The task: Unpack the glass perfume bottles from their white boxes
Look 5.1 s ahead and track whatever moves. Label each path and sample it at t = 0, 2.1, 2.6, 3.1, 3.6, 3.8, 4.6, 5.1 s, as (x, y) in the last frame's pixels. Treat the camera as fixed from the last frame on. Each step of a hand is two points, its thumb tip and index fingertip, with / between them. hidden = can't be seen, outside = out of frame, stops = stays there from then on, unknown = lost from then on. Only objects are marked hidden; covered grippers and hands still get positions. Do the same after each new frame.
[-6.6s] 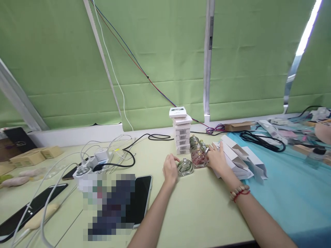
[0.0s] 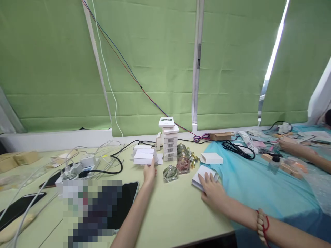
open white carton: (212, 158) (212, 158) (212, 158) (212, 158) (216, 158) (199, 149) (143, 147) (141, 148)
bunch of empty white cartons: (145, 156) (151, 163) (141, 168) (130, 174) (128, 175) (130, 174) stops
empty white carton: (204, 178) hidden (149, 145) (146, 160) stops
left hand: (154, 159)/(153, 163) (159, 169)/(144, 165) unknown

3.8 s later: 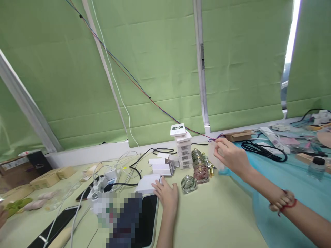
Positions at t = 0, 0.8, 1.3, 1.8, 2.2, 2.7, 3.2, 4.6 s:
open white carton: (217, 155) (158, 155) stops
small metallic spray pump: hidden hidden hidden hidden (212, 165) (210, 158) (192, 168) (190, 168)
left hand: (171, 184)/(162, 178) (176, 183)/(171, 175) (187, 184)/(182, 175) (178, 173)/(184, 175) (175, 171)/(180, 170) (173, 171)/(178, 172) (192, 171)/(192, 165) (189, 174)/(191, 168)
right hand: (218, 148)/(217, 150) (164, 161)/(162, 158) (210, 160)/(208, 160) (217, 164)/(213, 164) (212, 165)/(212, 167) (210, 159)/(211, 157) (194, 169)/(193, 175) (191, 174)/(189, 168)

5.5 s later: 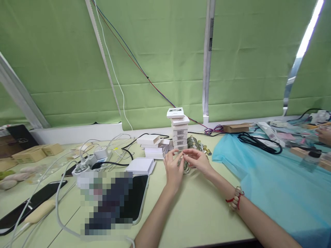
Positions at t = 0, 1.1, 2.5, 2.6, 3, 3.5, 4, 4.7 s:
small metallic spray pump: (183, 153) (183, 159) (203, 145) (205, 149) hidden hidden hidden hidden
small metallic spray pump: hidden hidden hidden hidden hidden (206, 155) (205, 154) (187, 154)
left hand: (181, 158)/(184, 153) (189, 167)/(190, 163) (192, 165)/(185, 169) (192, 165)/(184, 169) (192, 165)/(183, 169) (192, 165)/(184, 169) (192, 165)/(185, 169) (193, 165)/(187, 167)
right hand: (183, 156)/(183, 153) (183, 161)/(183, 159) (204, 144)/(201, 146) (205, 149)/(203, 147) (204, 157)/(202, 151) (208, 157)/(204, 153) (208, 156)/(204, 149) (190, 153)/(191, 144)

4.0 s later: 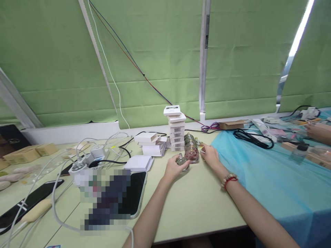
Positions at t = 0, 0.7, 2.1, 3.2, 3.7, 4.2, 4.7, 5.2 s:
green-tinted glass perfume bottle: (182, 162) (181, 161) (170, 153) stops
pink-tinted glass perfume bottle: (192, 156) (192, 156) (192, 154) hidden (185, 162) stops
small metallic spray pump: (202, 150) (183, 151) (168, 143) stops
small gold spray pump: hidden hidden hidden (200, 152) (200, 152) (196, 141) (185, 149) (183, 153)
left hand: (189, 161)/(182, 165) (190, 161)/(184, 163) (174, 156)/(168, 153) unknown
right hand: (204, 152)/(200, 146) (187, 149)/(187, 141) (189, 150)/(191, 149) (200, 154)/(197, 152) (200, 154)/(198, 154) (196, 141)/(195, 138) (186, 150)/(182, 146) (183, 155)/(182, 153)

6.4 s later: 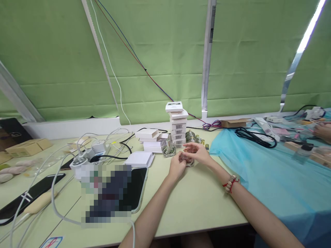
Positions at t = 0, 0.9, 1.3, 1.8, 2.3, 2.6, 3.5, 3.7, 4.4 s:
small gold spray pump: (184, 151) (184, 151) (184, 152) (184, 151) (186, 151) (186, 151) (185, 150) (185, 151) (188, 158)
right hand: (184, 154)/(183, 147) (185, 153)/(183, 147) (184, 154)/(183, 150) (184, 154)/(183, 148) (187, 154)/(185, 147) (186, 154)/(185, 149) (187, 153)/(185, 148) (187, 154)/(185, 148) (193, 143)/(192, 139)

